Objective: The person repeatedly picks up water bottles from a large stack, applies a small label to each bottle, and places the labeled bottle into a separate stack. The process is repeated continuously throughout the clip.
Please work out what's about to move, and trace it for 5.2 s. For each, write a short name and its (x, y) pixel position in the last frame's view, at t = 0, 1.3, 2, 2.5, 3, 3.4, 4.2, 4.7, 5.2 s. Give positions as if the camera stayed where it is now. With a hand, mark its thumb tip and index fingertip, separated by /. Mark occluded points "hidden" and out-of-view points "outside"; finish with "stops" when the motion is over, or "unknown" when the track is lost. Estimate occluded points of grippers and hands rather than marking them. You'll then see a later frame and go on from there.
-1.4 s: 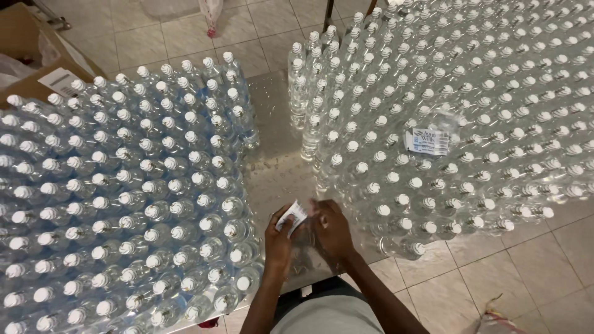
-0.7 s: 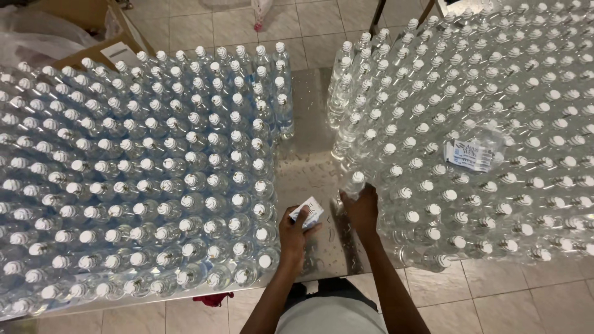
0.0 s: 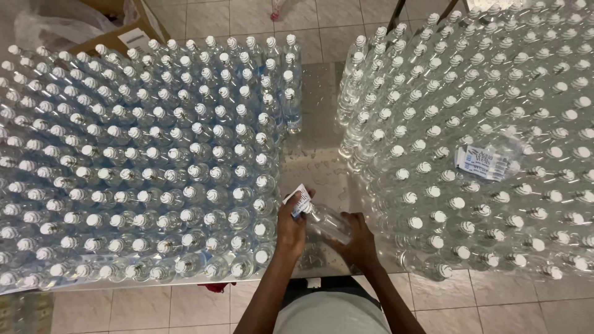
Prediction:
clear water bottle with white cap: (327, 221) (319, 216) (313, 223) (307, 205) (304, 206) (307, 208) (307, 208) (312, 204) (312, 202)
white and blue sleeve label: (298, 200) (315, 213) (317, 235) (314, 231) (313, 235) (316, 234) (317, 236) (320, 229) (322, 222)
left hand: (299, 192)/(299, 196) (319, 232)/(307, 201) (315, 220)/(309, 193) (309, 194)/(300, 178) (299, 196)/(292, 182) (309, 205)/(300, 187) (305, 202)/(293, 180) (313, 200)/(294, 179) (321, 199)/(304, 179)
right hand: (328, 242)/(339, 214) (316, 249)/(346, 203) (309, 255)/(324, 210) (309, 246)/(310, 220) (306, 252)/(310, 223) (304, 251)/(320, 207) (314, 253)/(310, 215) (317, 253)/(329, 200) (310, 238)/(326, 195)

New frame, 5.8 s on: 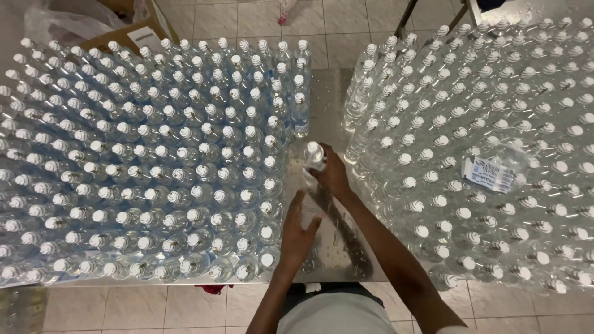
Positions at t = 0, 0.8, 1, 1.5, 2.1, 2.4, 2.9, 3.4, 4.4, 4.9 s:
clear water bottle with white cap: (314, 164) (296, 131) stops
clear water bottle with white cap: hidden hidden hidden hidden (367, 152) (351, 161) (338, 219) (335, 229) (322, 218) (314, 218)
white and blue sleeve label: hidden hidden (480, 169) (413, 185) (317, 223) (314, 226) (311, 219) (300, 207) (326, 235) (319, 238)
left hand: (319, 214)/(303, 190) (341, 229)/(339, 211) (351, 229)/(354, 211) (355, 219)/(362, 207) (317, 221)/(314, 219) (312, 223)/(313, 223) (308, 209)/(307, 210) (291, 199)/(293, 201) (318, 229)/(312, 203) (316, 204)/(310, 195)
right hand: (307, 169)/(319, 143) (482, 169)/(490, 165) (482, 168)/(495, 168) (417, 195)/(413, 194) (366, 124)/(373, 119) (352, 147)/(356, 147) (322, 232)/(344, 197) (328, 245)/(342, 220) (313, 255)/(344, 201) (309, 248)/(321, 209)

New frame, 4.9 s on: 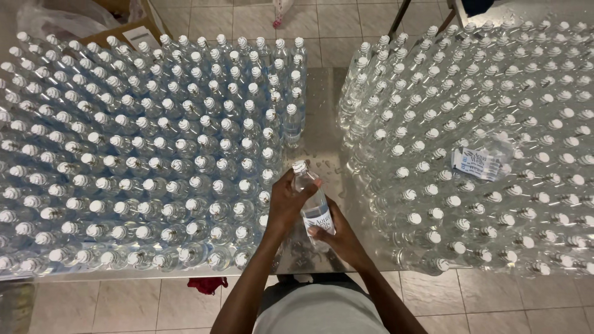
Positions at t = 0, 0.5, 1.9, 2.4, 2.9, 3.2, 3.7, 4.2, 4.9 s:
clear water bottle with white cap: (313, 204) (309, 201) (291, 145) stops
clear water bottle with white cap: hidden hidden hidden hidden hidden hidden (363, 154) (343, 210) (328, 217)
white and blue sleeve label: hidden hidden hidden (471, 162) (467, 158) (328, 199) (309, 213) (308, 204) (311, 195)
left hand: (316, 187)/(310, 179) (310, 183)/(304, 171) (324, 208)/(318, 189) (346, 220)/(346, 205) (345, 212)/(350, 203) (330, 203)/(329, 189) (310, 209)/(306, 201) (307, 195)/(303, 196) (309, 195)/(307, 197)
right hand: (309, 231)/(320, 195) (308, 238)/(319, 200) (349, 154)/(352, 140) (479, 159)/(485, 161) (456, 169)/(455, 169) (330, 215)/(326, 211) (366, 141)/(376, 136) (333, 216)/(346, 193) (324, 236)/(337, 212)

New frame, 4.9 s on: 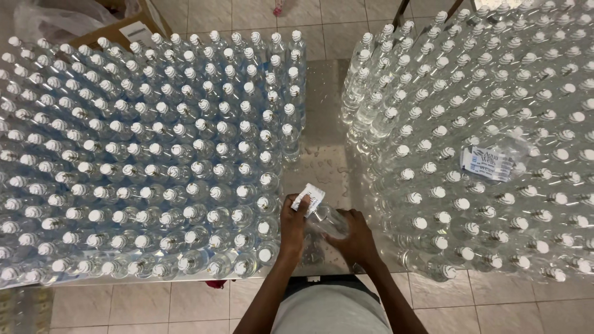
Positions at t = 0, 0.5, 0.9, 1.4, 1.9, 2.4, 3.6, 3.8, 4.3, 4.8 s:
clear water bottle with white cap: (328, 219) (327, 209) (321, 226) (318, 207) (320, 209) (317, 192) (288, 161) stops
clear water bottle with white cap: hidden hidden hidden hidden hidden hidden hidden hidden (364, 144) (346, 149)
white and blue sleeve label: (308, 199) (328, 216) (322, 232) (322, 231) (324, 239) hidden hidden hidden hidden hidden
white and blue sleeve label: hidden hidden hidden hidden hidden hidden (480, 156) (478, 153) (315, 201) (307, 216)
left hand: (307, 198)/(305, 200) (328, 219)/(324, 205) (326, 211)/(314, 176) (321, 192)/(298, 154) (321, 193)/(297, 156) (323, 204)/(299, 171) (353, 225)/(355, 208) (350, 215)/(355, 204) (312, 197)/(308, 187) (306, 209)/(306, 207)
right hand: (323, 238)/(337, 213) (317, 239)/(347, 194) (321, 241)/(331, 197) (314, 244)/(311, 217) (317, 250)/(316, 230) (307, 202)/(317, 177) (496, 152)/(494, 155) (464, 161)/(462, 165) (361, 129)/(361, 125) (345, 137)/(352, 133)

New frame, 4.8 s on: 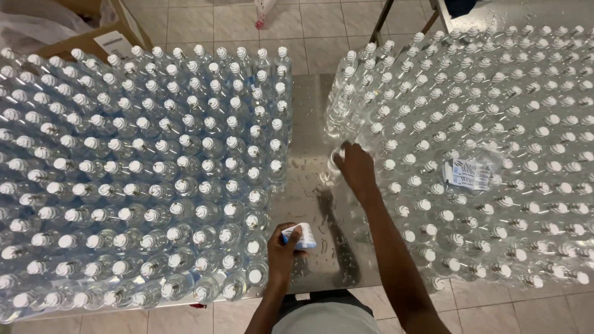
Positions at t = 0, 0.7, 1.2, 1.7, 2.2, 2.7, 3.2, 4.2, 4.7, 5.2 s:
clear water bottle with white cap: (335, 165) (329, 230) (314, 238) (326, 235) (320, 236) (322, 224) (313, 230) (320, 230) (280, 199) (279, 199)
white and blue sleeve label: (299, 236) (296, 220) (292, 214) (294, 214) (309, 218) (326, 243) (317, 248) hidden hidden hidden
left hand: (298, 229)/(298, 226) (292, 211)/(289, 216) (286, 207)/(282, 211) (284, 206)/(285, 206) (303, 212)/(297, 199) (326, 254)/(320, 225) (317, 213)/(313, 195) (333, 241)/(321, 208) (303, 234)/(288, 210) (335, 240)/(332, 222)
right hand: (334, 154)/(341, 150) (313, 239)/(326, 221) (315, 260)/(329, 232) (327, 272)/(336, 246) (321, 270)/(332, 240) (315, 260)/(348, 215) (310, 252)/(307, 224) (312, 247)/(320, 215) (278, 200)/(283, 182) (468, 169)/(478, 170)

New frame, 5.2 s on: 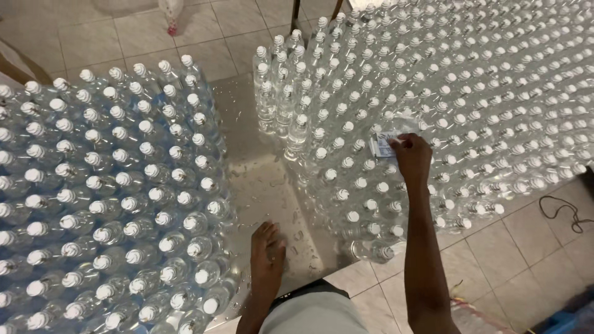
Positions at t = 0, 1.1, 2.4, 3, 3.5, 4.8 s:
clear water bottle with white cap: hidden hidden (283, 234) (268, 246) (258, 240) (252, 241)
white and blue sleeve label: (386, 145) (255, 234) (250, 240) (233, 236) (260, 243) (264, 266)
left hand: (282, 244)/(276, 226) (248, 237)/(245, 225) (243, 237)/(243, 236) (227, 235)/(228, 236) (266, 252)/(237, 233) (249, 234)/(230, 208)
right hand: (389, 140)/(398, 138) (265, 212)/(256, 208) (267, 254)/(285, 218) (278, 267)/(279, 233) (264, 272)/(274, 229) (257, 283)/(257, 258)

